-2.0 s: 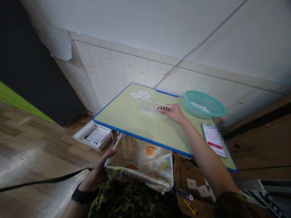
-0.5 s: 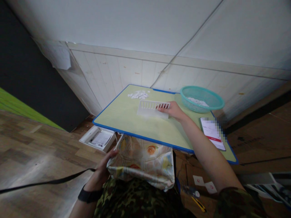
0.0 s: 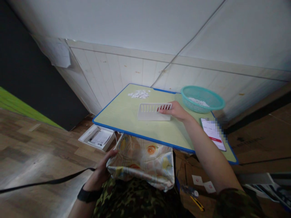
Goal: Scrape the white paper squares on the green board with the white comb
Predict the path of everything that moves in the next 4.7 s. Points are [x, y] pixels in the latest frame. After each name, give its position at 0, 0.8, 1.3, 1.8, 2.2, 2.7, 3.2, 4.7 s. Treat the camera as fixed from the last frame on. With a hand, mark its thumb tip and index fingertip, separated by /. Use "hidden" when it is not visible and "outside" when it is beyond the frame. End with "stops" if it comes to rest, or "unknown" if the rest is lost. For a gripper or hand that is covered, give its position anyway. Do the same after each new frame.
white plastic comb: [155, 112] [173, 107] [173, 108] [172, 106] [168, 107] [170, 108] [170, 108] [151, 112]
right hand: [160, 112]/[158, 110] [177, 106]/[175, 103] [176, 107]/[175, 104] [176, 104]/[176, 102] [173, 106]/[172, 104] [174, 107]/[174, 105] [174, 106]/[174, 104] [155, 115]/[155, 113]

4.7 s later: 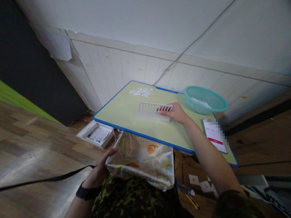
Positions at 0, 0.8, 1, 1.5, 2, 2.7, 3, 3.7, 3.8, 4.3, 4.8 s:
white plastic comb: [154, 111] [159, 118] [166, 119] [175, 129] [182, 145] [177, 140] [179, 145] [172, 137] [172, 138] [170, 132] [171, 130]
left hand: [119, 150]/[123, 148] [119, 151]/[125, 146] [120, 149]/[125, 146] [121, 149]/[127, 144] [124, 148]/[129, 145] [123, 146]/[129, 142] [123, 146]/[131, 143] [121, 147]/[127, 144] stops
right hand: [159, 114]/[159, 112] [165, 122]/[164, 120] [170, 123]/[169, 121] [180, 133]/[177, 130] [188, 150]/[183, 145] [183, 145]/[178, 142] [185, 150]/[180, 147] [178, 142]/[175, 140] [178, 142]/[174, 140] [176, 137]/[173, 134] [176, 135]/[173, 132]

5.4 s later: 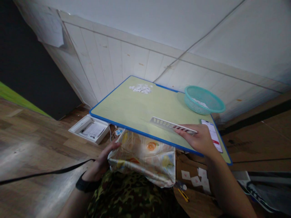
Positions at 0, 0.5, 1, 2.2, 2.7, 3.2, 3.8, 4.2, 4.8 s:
white plastic comb: [172, 126] [173, 136] [173, 134] [174, 121] [181, 131] [175, 139] [180, 132] [179, 135] [178, 141]
right hand: [178, 132]/[175, 129] [180, 141]/[177, 138] [179, 139]/[175, 136] [181, 126]/[177, 122] [188, 138]/[183, 134] [182, 145]/[175, 140] [186, 138]/[182, 134] [185, 142]/[181, 137] [185, 147]/[179, 141]

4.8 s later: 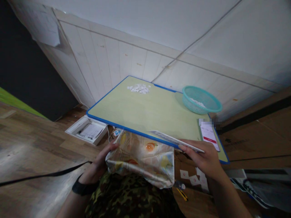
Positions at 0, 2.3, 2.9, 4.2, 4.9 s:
white plastic comb: [176, 141] [172, 136] [173, 135] [155, 111] [161, 130]
right hand: [183, 146]/[177, 141] [180, 142]/[174, 138] [179, 140]/[175, 137] [160, 115]/[158, 112] [168, 134]/[163, 131]

